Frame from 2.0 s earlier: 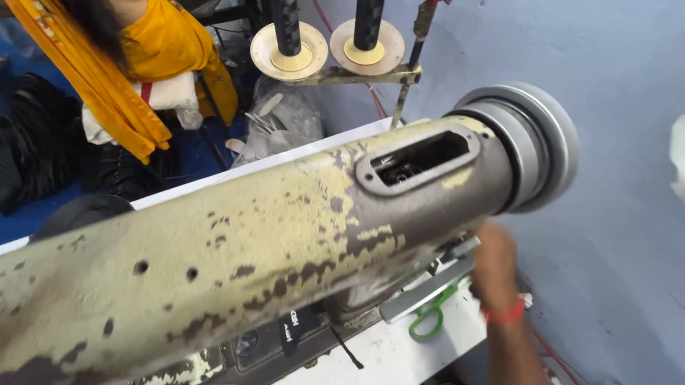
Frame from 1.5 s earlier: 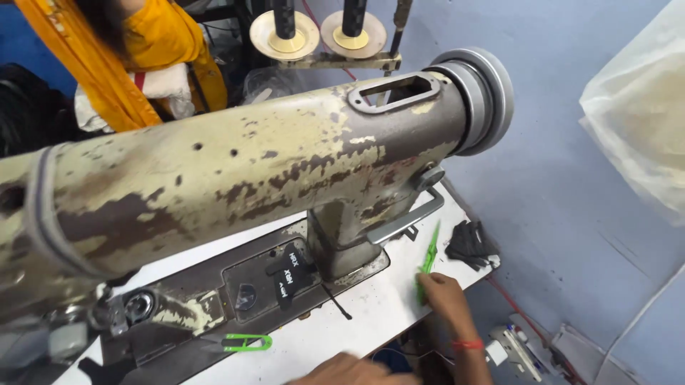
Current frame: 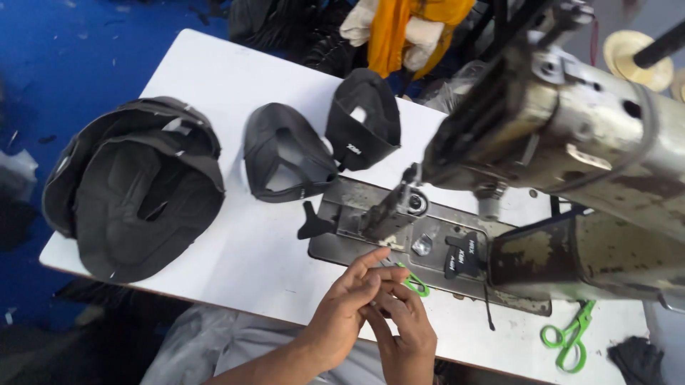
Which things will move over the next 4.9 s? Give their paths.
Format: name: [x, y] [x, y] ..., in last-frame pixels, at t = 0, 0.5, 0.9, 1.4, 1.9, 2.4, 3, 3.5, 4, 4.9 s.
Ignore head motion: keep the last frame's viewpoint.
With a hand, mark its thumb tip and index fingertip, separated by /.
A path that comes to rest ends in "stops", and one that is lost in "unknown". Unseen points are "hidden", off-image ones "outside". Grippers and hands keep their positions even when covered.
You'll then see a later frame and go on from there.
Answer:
small metal bobbin: hidden [379, 298] [402, 292] [399, 296] [362, 311] [395, 294] [400, 289] [386, 279] [387, 190] [378, 195]
left hand: [369, 272]/[387, 252] [342, 325]/[353, 298] [36, 300]/[49, 280] [255, 291]/[275, 287] [328, 324]/[335, 264] [161, 262]/[189, 246] [128, 234]/[138, 247] [353, 281]/[359, 293] [314, 194]/[327, 205] [262, 271]/[279, 270]
right hand: [364, 309]/[374, 290] [380, 308]/[382, 288] [404, 296]/[405, 279] [394, 307]/[392, 290] [366, 318]/[365, 297] [400, 297]/[400, 280] [403, 292]/[401, 276] [388, 281]/[384, 268] [393, 187]/[390, 181] [392, 185]/[390, 181]

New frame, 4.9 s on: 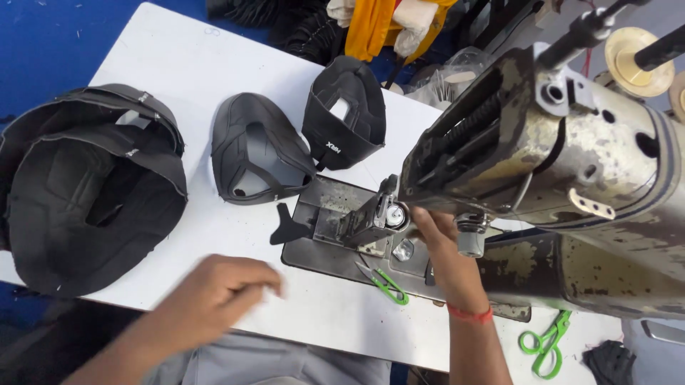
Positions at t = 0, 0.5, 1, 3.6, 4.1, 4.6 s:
green-handled scissors: [548, 343] [548, 343] [548, 343] hidden [555, 316] [555, 316]
shiny metal bobbin cap: [402, 250] [403, 234] [404, 218] [396, 212] stops
left hand: [265, 293]/[282, 293] [207, 280]/[211, 273] [209, 280]/[212, 271] [232, 300]/[240, 297] [359, 364]/[371, 352] [288, 260]/[283, 230]
right hand: [414, 211]/[410, 203] [431, 241]/[429, 234] [410, 229]/[411, 208] unknown

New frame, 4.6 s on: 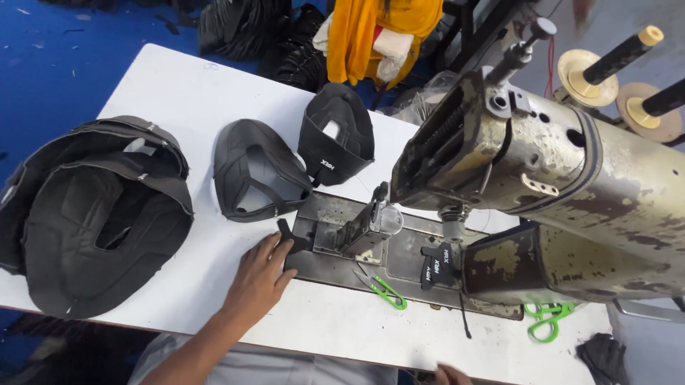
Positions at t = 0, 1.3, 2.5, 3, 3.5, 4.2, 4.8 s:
green thread snips: [383, 290] [417, 306] hidden [467, 238] hidden hidden [426, 208]
black shoe upper with HRX logo: [336, 136] [352, 132] [376, 152] [370, 205] [364, 205] [365, 203] [359, 199]
left hand: [293, 270]/[287, 243] [339, 161]/[328, 164] [391, 133]/[392, 123] [390, 180]/[395, 175] [383, 181]/[386, 178] [381, 182]/[388, 182] [384, 177]/[393, 174]

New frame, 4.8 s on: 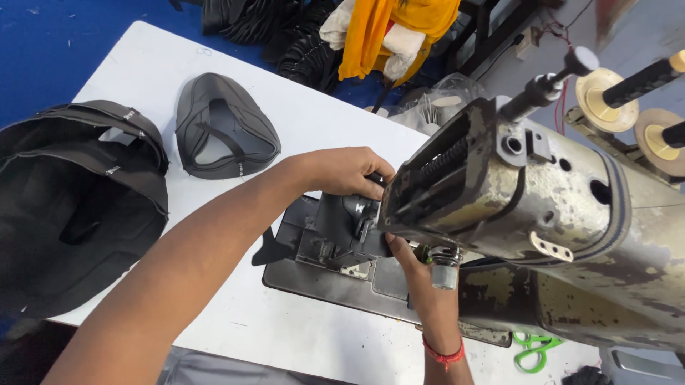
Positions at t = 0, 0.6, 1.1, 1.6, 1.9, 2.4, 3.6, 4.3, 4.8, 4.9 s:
green thread snips: [426, 257] [435, 297] [387, 334] [382, 334] [381, 335] [382, 334] [361, 349] [384, 352] outside outside
black shoe upper with HRX logo: [352, 221] [352, 217] [361, 200] stops
dark grey shoe upper: [225, 127] [225, 127] [225, 127] [225, 127] [225, 127] [225, 127] [225, 127] [315, 305] [363, 359] [357, 357]
black Y-shaped heel patch: [271, 249] [271, 249] [281, 257] [281, 263] [280, 267] [279, 271] [334, 340] [351, 332] [384, 374] [380, 368]
left hand: [381, 200]/[391, 196] [383, 190]/[391, 164] [274, 265]/[268, 247] [273, 274]/[267, 254] [272, 280]/[272, 255] [271, 285]/[276, 263] [257, 221]/[249, 205] [291, 371]/[286, 381] outside/[347, 344] outside/[334, 369]
right hand: [392, 238]/[394, 225] [414, 279]/[407, 282] [377, 324]/[371, 322] [370, 322]/[371, 321] [371, 322]/[372, 322] [370, 323]/[370, 323] [333, 364]/[331, 354] [360, 355]/[369, 331] outside/[413, 374] [418, 381]/[429, 371]

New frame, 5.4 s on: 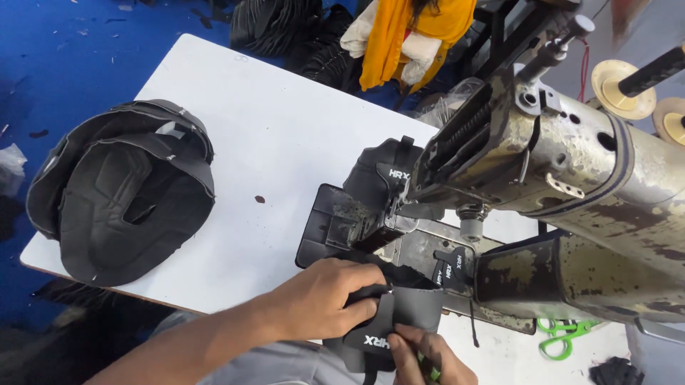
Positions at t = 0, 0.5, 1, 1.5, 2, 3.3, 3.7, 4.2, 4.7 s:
green thread snips: [428, 367] [430, 351] [458, 350] [432, 316] [430, 312] hidden hidden hidden hidden
dark grey shoe upper: [385, 315] [383, 316] [376, 317] [370, 334] [366, 326] [367, 241] [368, 229] [357, 226] [368, 230]
black Y-shaped heel patch: [376, 336] [376, 335] [371, 328] [371, 335] [367, 335] [373, 229] [374, 217] [369, 204] [371, 207]
left hand: [375, 306]/[381, 288] [378, 317]/[372, 304] [376, 307]/[371, 295] [374, 313]/[370, 301] [368, 306]/[361, 299] [368, 214]/[371, 207] [365, 210]/[370, 200] [360, 187]/[370, 169] [383, 212]/[373, 183]
right hand: [393, 339]/[401, 330] [394, 335]/[397, 337] [422, 325]/[428, 314] [390, 333]/[417, 298] [394, 339]/[419, 302] [405, 240]/[401, 225] [397, 222]/[403, 209] [394, 227]/[400, 223] [393, 228]/[400, 226]

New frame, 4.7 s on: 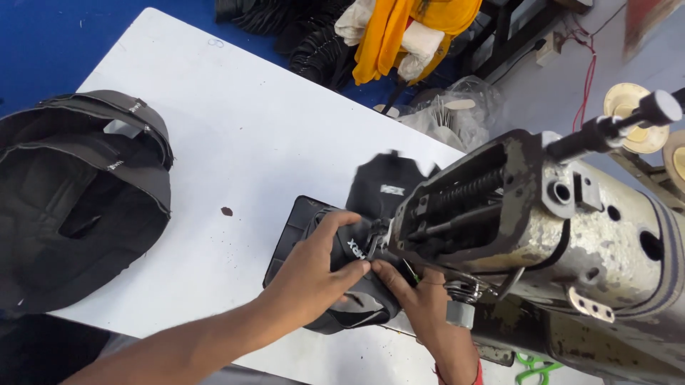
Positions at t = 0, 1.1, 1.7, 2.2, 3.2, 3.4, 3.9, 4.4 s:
green thread snips: hidden [417, 264] hidden hidden hidden hidden [342, 277] hidden
black shoe upper with HRX logo: [385, 186] [385, 186] [385, 186] [385, 186] [318, 203] [296, 210] [237, 215] [222, 193]
dark grey shoe upper: [351, 278] [341, 268] [355, 267] [352, 272] [337, 265] stops
black Y-shaped heel patch: [358, 248] [356, 223] [349, 229] [351, 233] [351, 260] [351, 260] hidden hidden
left hand: [370, 264]/[362, 221] [359, 242]/[360, 212] [346, 255]/[333, 212] [348, 266]/[332, 220] [307, 265]/[295, 247] [287, 244]/[267, 217] [279, 236]/[260, 234] [249, 222]/[238, 204]
right hand: [380, 268]/[388, 262] [403, 263]/[392, 240] [392, 228]/[397, 212] [395, 224]/[400, 209] [499, 285]/[479, 284] [472, 312]/[472, 303] [329, 280]/[365, 273] [304, 254]/[336, 258]

